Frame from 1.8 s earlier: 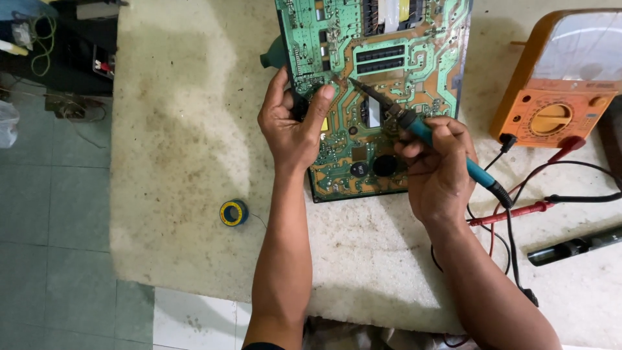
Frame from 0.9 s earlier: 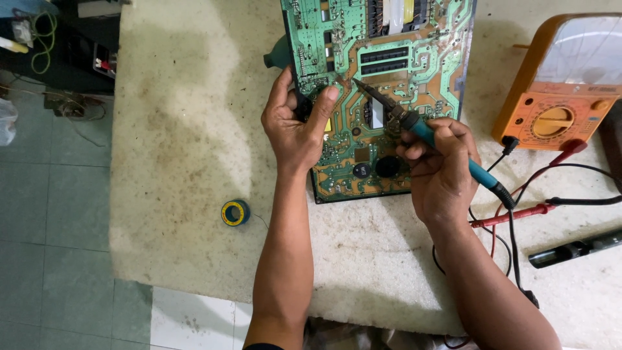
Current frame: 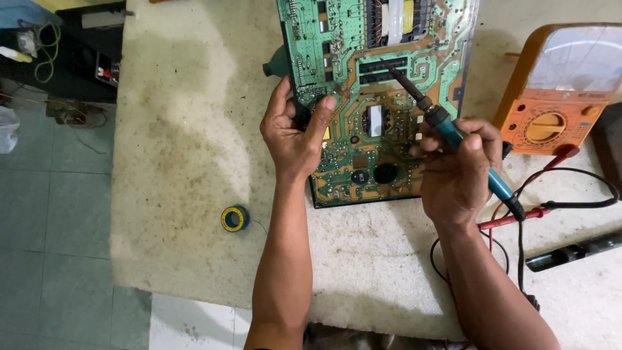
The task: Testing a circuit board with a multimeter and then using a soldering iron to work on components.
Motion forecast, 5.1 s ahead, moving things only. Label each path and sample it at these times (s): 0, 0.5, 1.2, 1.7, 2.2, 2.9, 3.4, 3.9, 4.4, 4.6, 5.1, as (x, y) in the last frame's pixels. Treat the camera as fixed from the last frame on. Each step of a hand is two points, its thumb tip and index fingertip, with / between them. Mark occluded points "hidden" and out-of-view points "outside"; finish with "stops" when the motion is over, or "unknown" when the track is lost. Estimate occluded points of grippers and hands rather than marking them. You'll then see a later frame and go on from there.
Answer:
teal-handled soldering iron: (451, 134) (444, 132) (442, 130) (443, 131) (443, 130) (517, 116) (510, 103) (503, 104) stops
right hand: (475, 139)/(462, 123) (470, 136)/(459, 121) (467, 135)/(455, 121) (467, 135)/(455, 121) (468, 134)/(455, 120) (531, 127)/(528, 117) (525, 115)/(524, 97) (520, 113)/(519, 94) (521, 111)/(518, 92) (520, 110)/(518, 91) (516, 108)/(514, 89)

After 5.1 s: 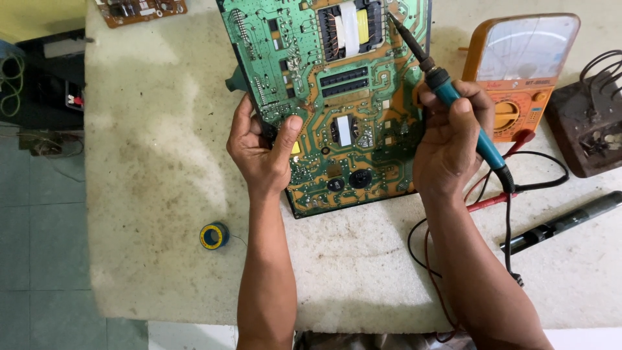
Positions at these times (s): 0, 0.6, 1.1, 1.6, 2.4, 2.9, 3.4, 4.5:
right hand: (465, 103)/(462, 85) (466, 104)/(464, 86) (466, 105)/(464, 89) (462, 105)/(459, 89) (460, 104)/(459, 89) (471, 112)/(467, 99) (464, 108)/(465, 97) (465, 106)/(464, 93)

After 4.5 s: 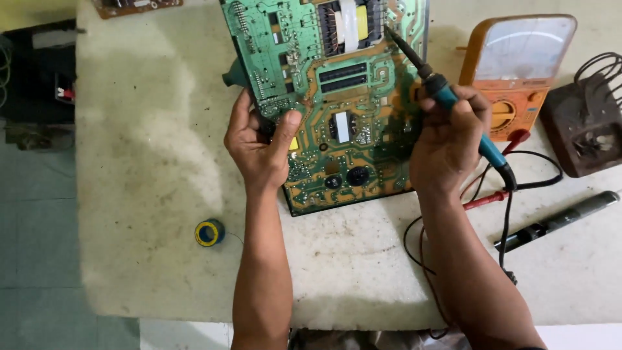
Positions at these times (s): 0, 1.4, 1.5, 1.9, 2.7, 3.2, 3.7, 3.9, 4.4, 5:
large green circuit board: (338, 96) (337, 97) (337, 98) (338, 97) (362, 105) stops
teal-handled soldering iron: (450, 102) (453, 104) (452, 103) (450, 104) (428, 136) (427, 137) (426, 136) (426, 136) (430, 133) (422, 134)
left hand: (298, 111)/(257, 78) (297, 113)/(260, 78) (294, 114)/(258, 79) (292, 115)/(259, 79) (313, 121)/(283, 84) (313, 122)/(281, 81) (314, 121)/(282, 81) (316, 120)/(281, 80) (316, 119)/(281, 79) (313, 122)/(279, 85)
right hand: (463, 105)/(462, 92) (466, 107)/(465, 97) (464, 109)/(464, 99) (461, 110)/(461, 102) (436, 143)/(437, 131) (430, 138)/(433, 128) (432, 136)/(431, 124) (434, 134)/(432, 120) (439, 132)/(438, 116) (429, 133)/(429, 119)

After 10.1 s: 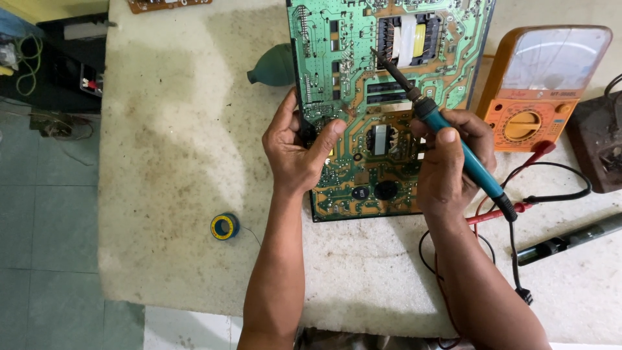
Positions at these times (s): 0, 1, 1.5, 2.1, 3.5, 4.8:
teal-handled soldering iron: (442, 128) (442, 125) (455, 103) (453, 111) (446, 109) (441, 107)
right hand: (450, 132)/(451, 115) (452, 125)/(450, 108) (463, 96)/(457, 88) (460, 106)/(456, 97) (451, 104)/(447, 92) (447, 101)/(444, 88)

